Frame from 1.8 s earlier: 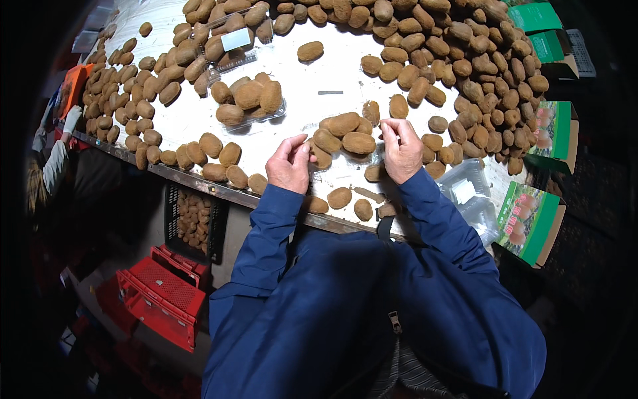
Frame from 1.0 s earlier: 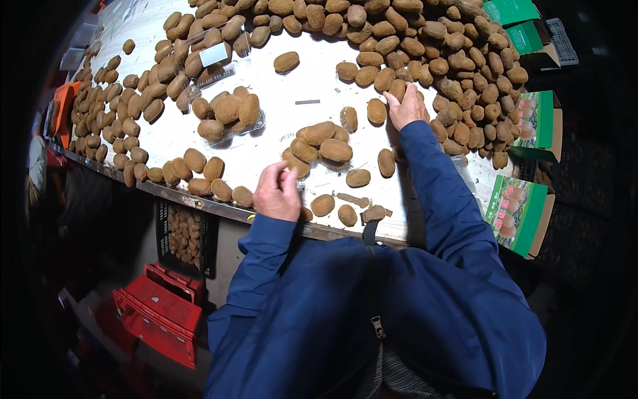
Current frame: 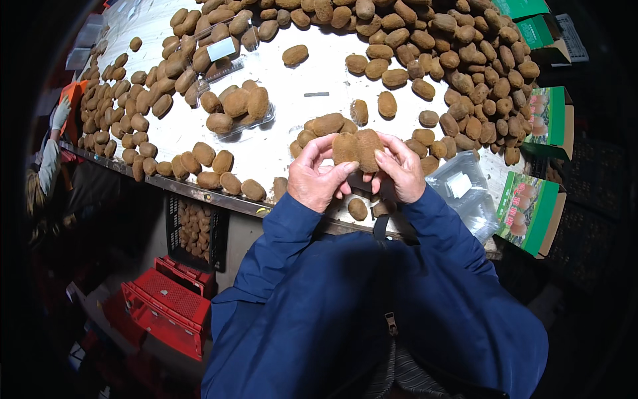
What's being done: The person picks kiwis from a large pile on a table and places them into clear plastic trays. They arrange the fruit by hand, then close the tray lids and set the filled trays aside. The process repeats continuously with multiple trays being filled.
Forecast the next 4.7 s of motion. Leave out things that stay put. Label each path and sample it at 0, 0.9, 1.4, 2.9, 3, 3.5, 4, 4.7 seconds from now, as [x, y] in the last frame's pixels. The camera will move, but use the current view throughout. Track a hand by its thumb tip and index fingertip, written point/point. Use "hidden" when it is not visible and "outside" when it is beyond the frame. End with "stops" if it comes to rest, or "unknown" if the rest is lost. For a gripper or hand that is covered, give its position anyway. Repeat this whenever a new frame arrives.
brown kiwi: [369, 151] [367, 158] [337, 150] [328, 161] stops
brown kiwi: [346, 150] [311, 171] [218, 229] hidden hidden hidden hidden hidden
brown kiwi: hidden hidden hidden [311, 131] [299, 129] stops
left hand: [352, 165]/[339, 138] [291, 161]/[325, 154] [208, 229]/[219, 223] [299, 167]/[292, 161] [299, 167]/[293, 160] [302, 149]/[287, 126] [304, 132]/[283, 126] [297, 160]/[283, 158]
right hand: [378, 153]/[368, 134] [377, 161]/[366, 142] [341, 165]/[338, 140] [323, 137]/[312, 113] [307, 136]/[296, 113] [308, 132]/[300, 117] [357, 128]/[355, 121] [364, 135]/[364, 134]

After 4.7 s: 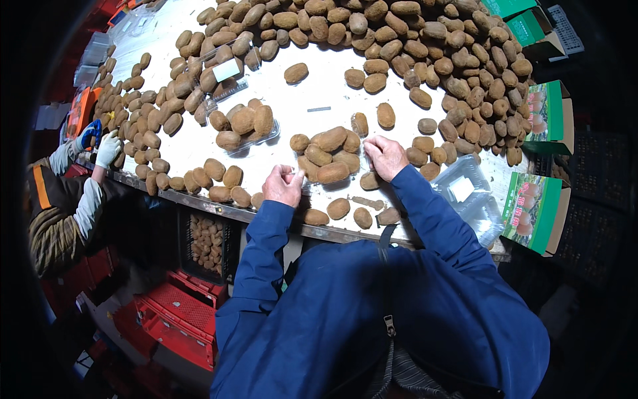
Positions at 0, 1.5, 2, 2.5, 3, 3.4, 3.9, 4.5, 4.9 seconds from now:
clear plastic clamshell tray: [328, 157] [186, 117] [188, 137] [183, 141] [172, 140] stops
brown kiwi: [333, 173] [200, 138] [191, 153] [180, 154] [169, 159] hidden hidden hidden hidden
brown kiwi: [300, 143] [156, 118] [168, 140] [166, 135] hidden hidden hidden hidden hidden
left hand: [303, 173]/[290, 172] [170, 154]/[165, 159] [177, 164]/[173, 168] [162, 157]/[162, 163] [195, 178]/[195, 174] [344, 196]/[346, 194] [392, 212]/[390, 209] [421, 215]/[417, 215] [433, 208]/[425, 216]
right hand: [366, 147]/[366, 145] [231, 92]/[228, 91] [210, 124]/[213, 122] [253, 127]/[251, 124] [425, 179]/[426, 170] [480, 215]/[486, 210] [444, 222]/[449, 221] [448, 221]/[449, 221] [451, 221]/[456, 221]

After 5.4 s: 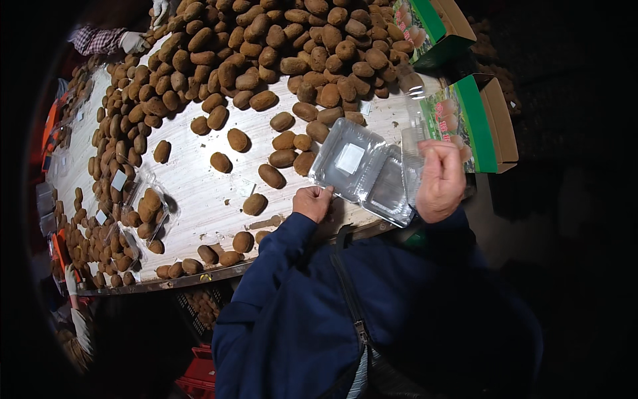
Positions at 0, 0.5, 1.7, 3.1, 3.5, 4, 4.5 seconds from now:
clear plastic clamshell tray: [424, 125] [272, 167] [216, 199] [218, 213] [218, 177] stops
brown kiwi: [221, 162] [221, 162] [221, 162] [223, 155] [222, 182] stops
brown kiwi: [282, 121] [282, 121] [279, 108] [212, 183] stops
brown kiwi: [243, 241] [243, 241] [243, 241] [243, 241] [243, 241] [243, 241] [253, 225]
left hand: [333, 186]/[328, 203] [250, 209]/[256, 191] [177, 198]/[183, 194] [183, 218]/[187, 213] [187, 190]/[180, 190] [249, 251]/[223, 235] [266, 239]/[248, 222]
right hand: [429, 151]/[428, 148] [278, 231]/[273, 224] [273, 119]/[279, 101] [227, 165]/[215, 151] [256, 209]/[251, 190] [271, 219]/[259, 202] [267, 217]/[269, 199]

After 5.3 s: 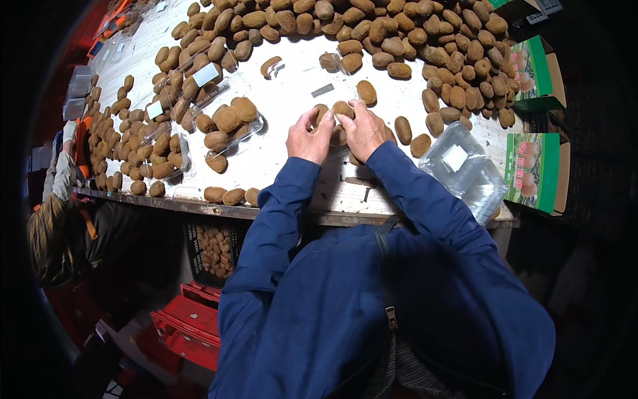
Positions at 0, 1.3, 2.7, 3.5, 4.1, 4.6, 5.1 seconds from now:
brown kiwi: hidden hidden hidden [330, 122] [329, 121] [268, 133] [283, 152]
small white packet: hidden hidden hidden [363, 109] [361, 137] [357, 136] [354, 142]
left hand: [330, 116]/[316, 111] [231, 244]/[235, 243] [342, 149]/[320, 122] [348, 146]/[320, 114] [333, 130]/[316, 122] [258, 140]/[272, 132] [274, 159]/[286, 151]
right hand: [342, 117]/[351, 107] [361, 134]/[363, 115] [350, 131]/[345, 109] [370, 111]/[374, 112] [367, 137]/[367, 141] [365, 138]/[365, 142] [361, 142]/[361, 145]

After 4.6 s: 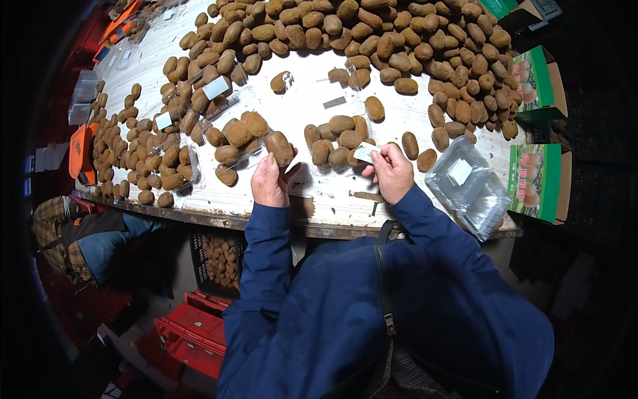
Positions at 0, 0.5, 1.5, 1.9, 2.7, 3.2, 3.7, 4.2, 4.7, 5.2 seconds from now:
clear plastic clamshell tray: [337, 130] [337, 130] [337, 130] [337, 130] [337, 130] [337, 130] [331, 123] [338, 131] [337, 137] [341, 148]
brown kiwi: [279, 149] [294, 167] [275, 221] [296, 210] [362, 195] [361, 184] hidden hidden hidden hidden
brown kiwi: [360, 155] [360, 155] [360, 155] [360, 155] [360, 155] [360, 155] [360, 155] [349, 161] [345, 156] [344, 167]
small white packet: [366, 153] [362, 158] [323, 205] [348, 202] hidden hidden [368, 209] stops
left hand: [270, 156]/[283, 148] [285, 174]/[296, 167] [259, 226]/[275, 216] [291, 214]/[292, 203] [354, 201]/[356, 187] [361, 196]/[360, 184] [326, 163]/[334, 167] [334, 160]/[337, 160] [333, 155]/[328, 156] [329, 165]/[328, 160]
right hand: [374, 154]/[373, 158] [369, 158]/[370, 161] [330, 199]/[335, 203] [353, 195]/[356, 199] [386, 191]/[387, 180] [363, 161]/[358, 175] [356, 84]/[364, 87] [372, 107]/[367, 98] [386, 130]/[371, 107] [383, 143]/[368, 128]

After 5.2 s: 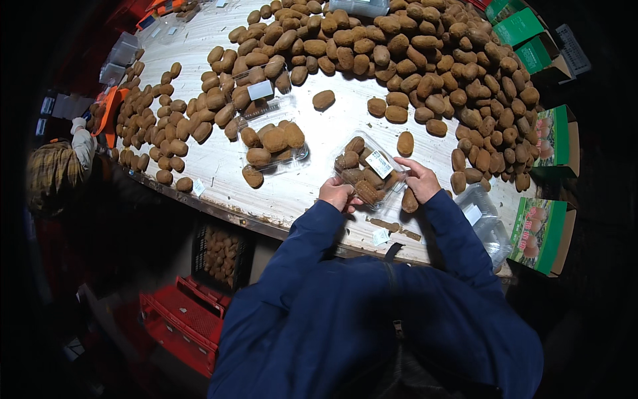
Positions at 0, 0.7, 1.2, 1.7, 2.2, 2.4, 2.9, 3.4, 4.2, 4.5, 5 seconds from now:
clear plastic clamshell tray: [367, 175] [359, 188] [354, 186] [355, 190] [352, 191] [350, 188] [350, 189] [348, 190] [350, 189] [350, 192] [323, 210]
brown kiwi: [405, 144] [405, 144] [414, 142] [349, 187] [345, 187] [341, 185] [340, 186] [340, 187] [342, 188] [338, 190] [313, 197]
brown kiwi: [367, 193] [353, 218] [350, 220] [350, 220] [350, 220] [350, 220] [350, 220] [350, 220] [350, 220] [342, 224] [322, 236]
left hand: [351, 188]/[351, 183] [337, 217]/[339, 203] [341, 218]/[337, 198] [339, 220]/[337, 197] [335, 219]/[334, 198] [334, 218]/[333, 200] [335, 211]/[332, 204] [334, 211]/[330, 205] [335, 216]/[326, 202] [331, 223]/[324, 200] [311, 232]/[306, 205]
right hand: [406, 177]/[395, 160] [407, 168]/[404, 156] [408, 153]/[416, 132] [385, 190]/[384, 178] [359, 211]/[355, 188] [353, 215]/[349, 188] [351, 192]/[350, 175] [350, 184]/[350, 168] [368, 181]/[372, 168] [404, 193]/[403, 198] [383, 213]/[365, 193]

